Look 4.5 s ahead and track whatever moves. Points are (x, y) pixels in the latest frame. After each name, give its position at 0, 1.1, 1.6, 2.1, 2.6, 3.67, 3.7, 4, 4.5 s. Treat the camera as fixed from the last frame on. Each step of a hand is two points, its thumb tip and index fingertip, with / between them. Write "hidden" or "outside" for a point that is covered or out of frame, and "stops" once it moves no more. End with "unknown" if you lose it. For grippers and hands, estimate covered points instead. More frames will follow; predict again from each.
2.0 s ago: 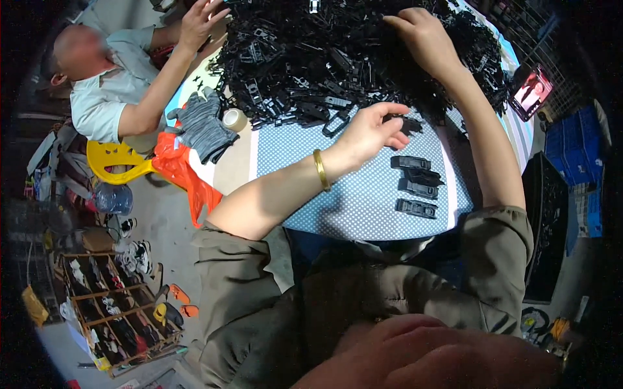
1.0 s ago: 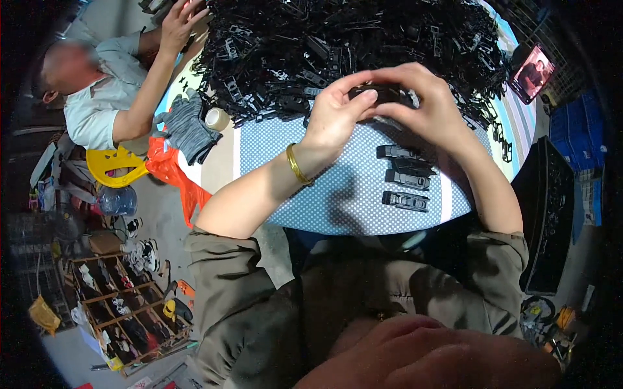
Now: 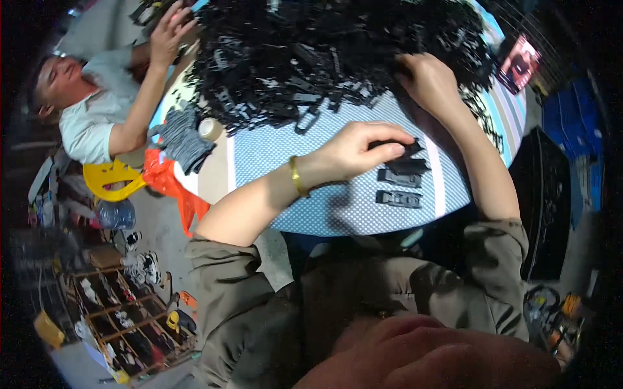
black plastic buckle: hidden (382, 92) (387, 97) (388, 110) (384, 117) (351, 88) (352, 88) (365, 99) (384, 125)
left hand: (397, 151)/(409, 144) (382, 103)/(387, 87) (380, 103)/(385, 94) (375, 109)/(384, 102) (373, 115)/(380, 108) (350, 89)/(342, 69) (350, 90)/(341, 69) (359, 96)/(361, 82) (381, 126)/(388, 116)
right hand: (401, 75)/(400, 60) (427, 97)/(425, 84) (416, 82)/(409, 74) (416, 82)/(412, 65) (392, 65)/(393, 56) (364, 90)/(377, 87) (362, 93)/(380, 91) (422, 36)/(426, 52) (396, 68)/(395, 57)

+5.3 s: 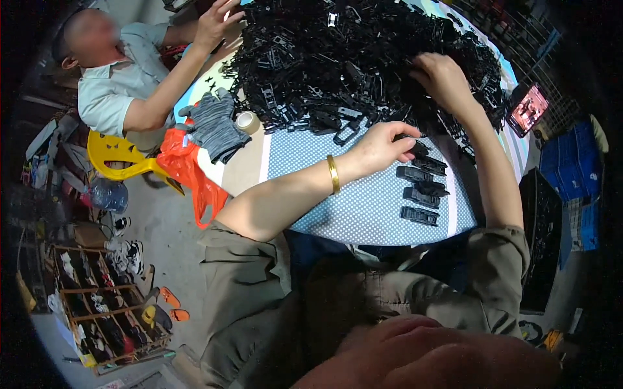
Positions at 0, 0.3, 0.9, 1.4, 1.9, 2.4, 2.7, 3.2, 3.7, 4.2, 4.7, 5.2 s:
black plastic buckle: (417, 147) (410, 131) (399, 113) (404, 120) (401, 107) (402, 108) (400, 108) (416, 118) (434, 171) stops
black plastic buckle: hidden hidden hidden hidden hidden hidden hidden hidden hidden (382, 97) (397, 107) (401, 109)
left hand: (411, 142)/(417, 136) (402, 123)/(408, 119) (385, 106)/(391, 102) (389, 116)/(395, 109) (382, 106)/(385, 94) (384, 110)/(383, 93) (392, 113)/(389, 95) (403, 116)/(402, 92) (419, 156)/(423, 143) (386, 102)/(389, 94) (388, 109)/(389, 100) (389, 112)/(391, 103)
right hand: (416, 73)/(415, 65) (422, 92)/(421, 78) (426, 89)/(427, 75) (412, 119)/(404, 96) (404, 105)/(402, 90) (399, 109)/(405, 95) (393, 110)/(402, 89) (430, 99)/(413, 96) (444, 114)/(440, 90) (431, 94)/(423, 83) (421, 95)/(422, 79) (424, 106)/(428, 104)

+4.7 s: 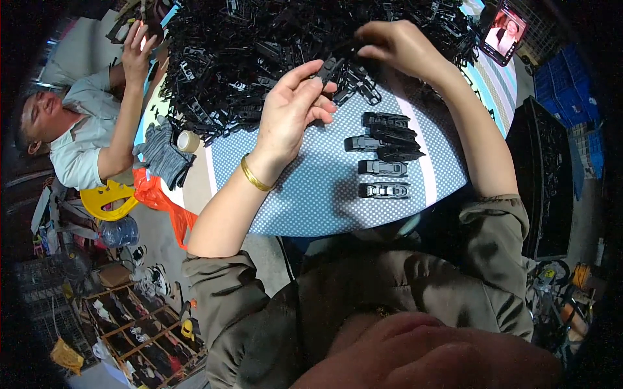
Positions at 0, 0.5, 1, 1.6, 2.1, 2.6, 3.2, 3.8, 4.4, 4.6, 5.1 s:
black plastic buckle: (328, 71) (334, 73) (338, 79) (325, 80) (351, 91) (355, 101) (329, 84) (329, 82) (321, 84) (319, 74) (380, 128)
left hand: (315, 78)/(319, 66) (317, 81)/(322, 68) (314, 82)/(327, 75) (305, 78)/(320, 68) (330, 89)/(339, 74) (340, 98)/(347, 90) (312, 80)/(322, 72) (309, 81)/(317, 66) (323, 86)/(320, 64) (315, 78)/(312, 52) (369, 134)/(380, 115)
right hand: (360, 47)/(356, 28) (369, 58)/(375, 54) (362, 60)/(343, 30) (337, 84)/(325, 72) (391, 2)/(390, 5) (378, 42)/(374, 31) (348, 56)/(329, 38) (333, 74)/(329, 63) (331, 77)/(333, 65) (335, 72)/(323, 61) (372, 36)/(367, 41)

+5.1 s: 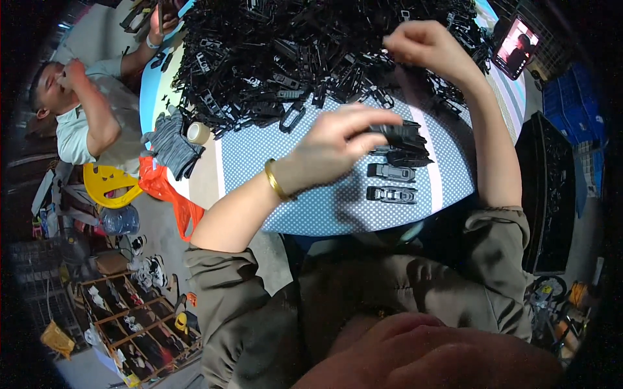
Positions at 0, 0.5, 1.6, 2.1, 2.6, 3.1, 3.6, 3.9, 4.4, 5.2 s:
black plastic buckle: (391, 132) (389, 147) (399, 148) (399, 148) (399, 148) (399, 148) (399, 148) (399, 148) (399, 148) hidden
black plastic buckle: hidden hidden (333, 80) (339, 84) (332, 80) (329, 74) (329, 76) (333, 75) (366, 97) (369, 112)
left hand: (381, 137)/(392, 119) (388, 160)/(402, 140) (343, 89)/(347, 83) (346, 93)/(345, 74) (337, 87)/(334, 69) (329, 80)/(324, 62) (328, 81)/(323, 62) (329, 83)/(323, 60) (355, 97)/(357, 76) (372, 121)/(378, 100)
right hand: (388, 42)/(383, 45) (382, 74)/(380, 58) (356, 72)/(349, 60) (357, 79)/(338, 47) (357, 71)/(348, 54) (352, 71)/(347, 65) (351, 66)/(359, 67) (346, 72)/(357, 72) (386, 29)/(393, 29) (316, 48)/(316, 37)

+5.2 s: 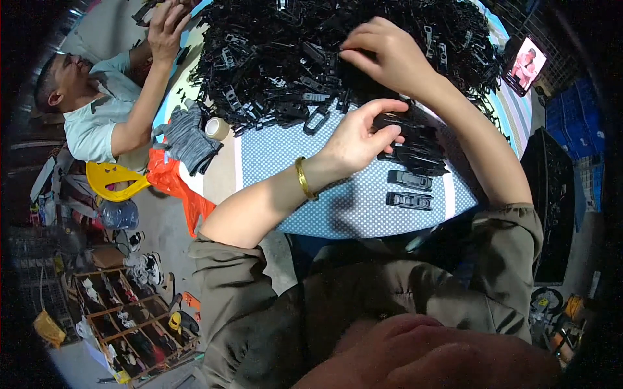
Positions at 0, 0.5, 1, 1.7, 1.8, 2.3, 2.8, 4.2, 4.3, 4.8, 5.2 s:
black plastic buckle: (392, 122) (401, 107) (382, 96) (375, 91) (380, 98) (421, 176) (425, 186) stops
left hand: (397, 131)/(402, 111) (382, 101)/(389, 93) (356, 86)/(376, 81) (373, 91)/(372, 66) (383, 99)/(380, 67) (416, 190)/(436, 169) (377, 105)/(378, 80) (356, 89)/(357, 79) (357, 89)/(357, 80) (347, 85)/(348, 74) (365, 91)/(359, 66)
right hand: (348, 55)/(349, 45) (348, 27)/(351, 18) (392, 102)/(386, 76) (397, 92)/(384, 81) (409, 83)/(394, 75) (428, 57)/(420, 47) (432, 27)/(423, 12) (393, 81)/(390, 93) (393, 74)/(392, 93) (387, 78)/(390, 84) (386, 79)/(394, 82)

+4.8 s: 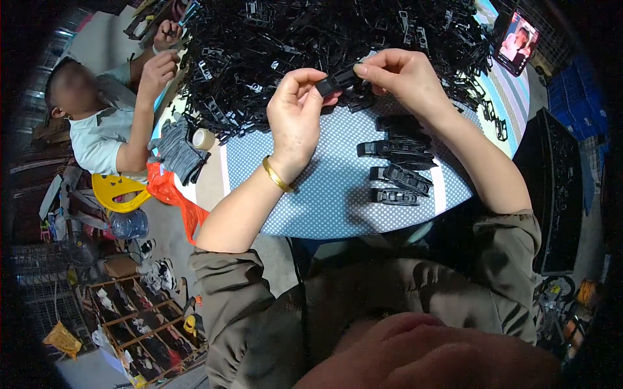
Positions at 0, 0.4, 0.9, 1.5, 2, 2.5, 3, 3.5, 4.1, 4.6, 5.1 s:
black plastic buckle: (339, 82) (342, 75) (348, 93) (375, 110) (377, 95) (358, 86) (345, 92) (397, 135) (406, 151) stops
left hand: (317, 83)/(318, 72) (335, 86)/(328, 62) (342, 93)/(341, 76) (373, 116)/(377, 96) (359, 95)/(365, 84) (331, 86)/(343, 76) (341, 93)/(340, 70) (379, 139)/(398, 124) (394, 185)/(413, 148) (388, 177)/(409, 142) (369, 115)/(353, 68)
right hand: (357, 71)/(363, 76) (358, 71)/(369, 73) (363, 61)/(389, 76) (348, 7)/outside (370, 37)/(362, 17) (373, 90)/(362, 70) (363, 93)/(349, 72) (407, 22)/(399, 22) (406, 39)/(408, 31) (413, 77)/(419, 64) (398, 81)/(396, 76)

